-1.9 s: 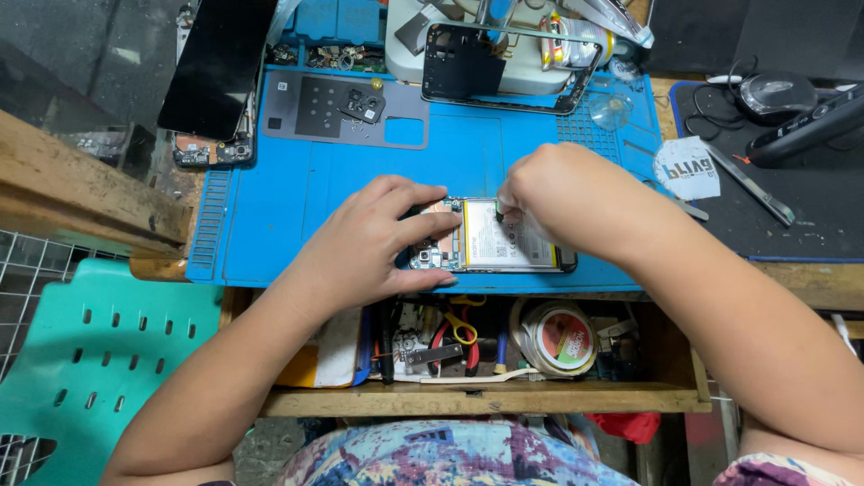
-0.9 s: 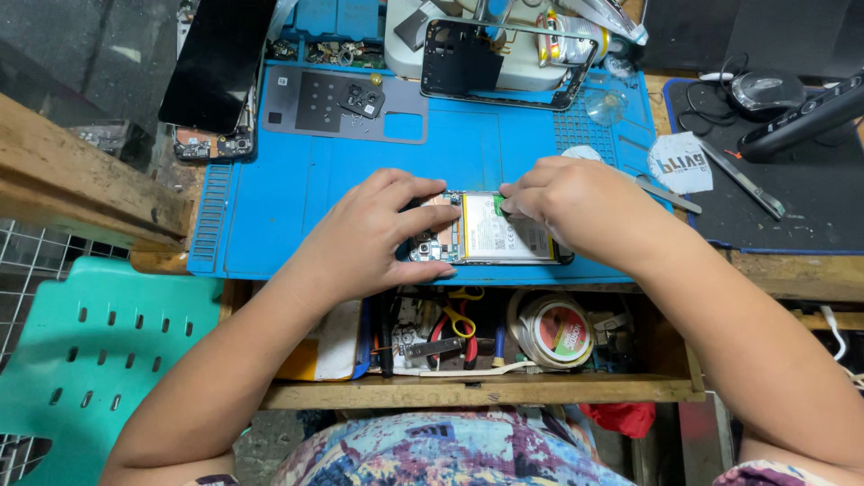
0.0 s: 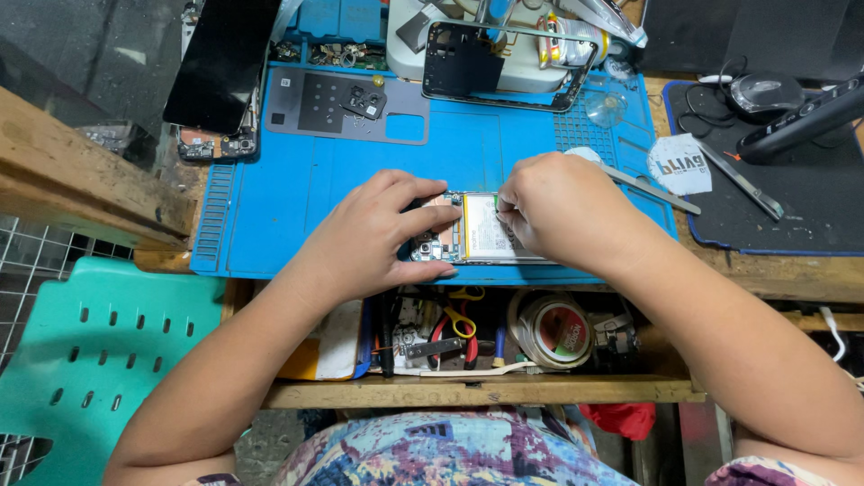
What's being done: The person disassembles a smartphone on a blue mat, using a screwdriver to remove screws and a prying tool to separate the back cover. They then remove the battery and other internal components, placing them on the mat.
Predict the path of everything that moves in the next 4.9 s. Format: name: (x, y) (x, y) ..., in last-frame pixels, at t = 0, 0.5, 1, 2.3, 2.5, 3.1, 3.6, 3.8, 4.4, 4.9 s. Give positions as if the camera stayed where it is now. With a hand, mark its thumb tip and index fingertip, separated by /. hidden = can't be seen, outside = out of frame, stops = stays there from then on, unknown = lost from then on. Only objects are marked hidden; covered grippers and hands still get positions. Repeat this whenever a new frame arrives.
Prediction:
opened smartphone chassis: (487, 228) (487, 228) (483, 234) (455, 173) (450, 183) (474, 233) (471, 211) (450, 180) (472, 175) (488, 188)
white phone battery with yellow edges: (499, 229) (499, 229) (499, 236) (470, 184) (466, 195) (469, 190) (471, 185) (472, 183) hidden hidden
left hand: (447, 273)/(454, 211) (447, 272)/(455, 211) (441, 275)/(451, 174) (456, 243)/(458, 101) (464, 272)/(448, 116) (478, 324)/(479, 149) (485, 302)/(465, 135) (463, 254)/(445, 106) (487, 220)/(459, 88) (512, 251)/(516, 103)
right hand: (506, 219)/(516, 214) (514, 222)/(514, 217) (499, 227)/(502, 206) (492, 220)/(479, 209) (485, 236)/(477, 224) (491, 227)/(482, 225) (503, 236)/(497, 235) (517, 231)/(512, 223) (507, 233)/(504, 222) (487, 252)/(487, 250)

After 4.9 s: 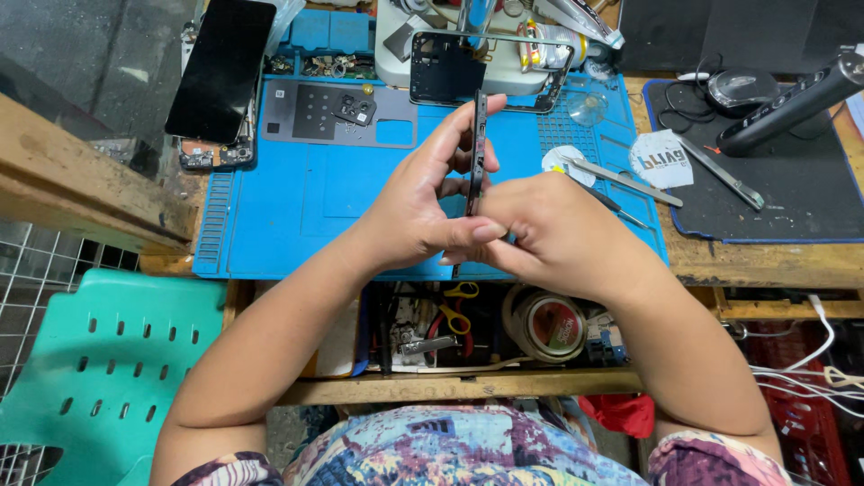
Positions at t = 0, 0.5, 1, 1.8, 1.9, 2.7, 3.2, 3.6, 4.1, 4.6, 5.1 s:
opened smartphone chassis: (474, 182) (474, 225) (444, 200) (369, 192) (366, 194) (379, 186) (458, 227) (521, 209) (499, 224) stops
white phone battery with yellow edges: hidden hidden (499, 191) (635, 105) (573, 118) (490, 137) stops
left hand: (495, 238)/(496, 99) (493, 192)/(515, 171) (428, 149)/(490, 161) (312, 144)/(403, 116) (306, 149)/(399, 113) (327, 186)/(388, 109) (477, 291)/(444, 239) (462, 278)/(456, 166) (459, 264)/(460, 174) stops
right hand: (476, 244)/(475, 241) (482, 228)/(484, 250) (528, 188)/(532, 213) (639, 122)/(648, 115) (595, 147)/(592, 126) (467, 262)/(467, 156) (503, 214)/(496, 173) (525, 168)/(513, 151) (515, 167)/(499, 144) (677, 144)/(672, 140) (608, 171)/(610, 160)

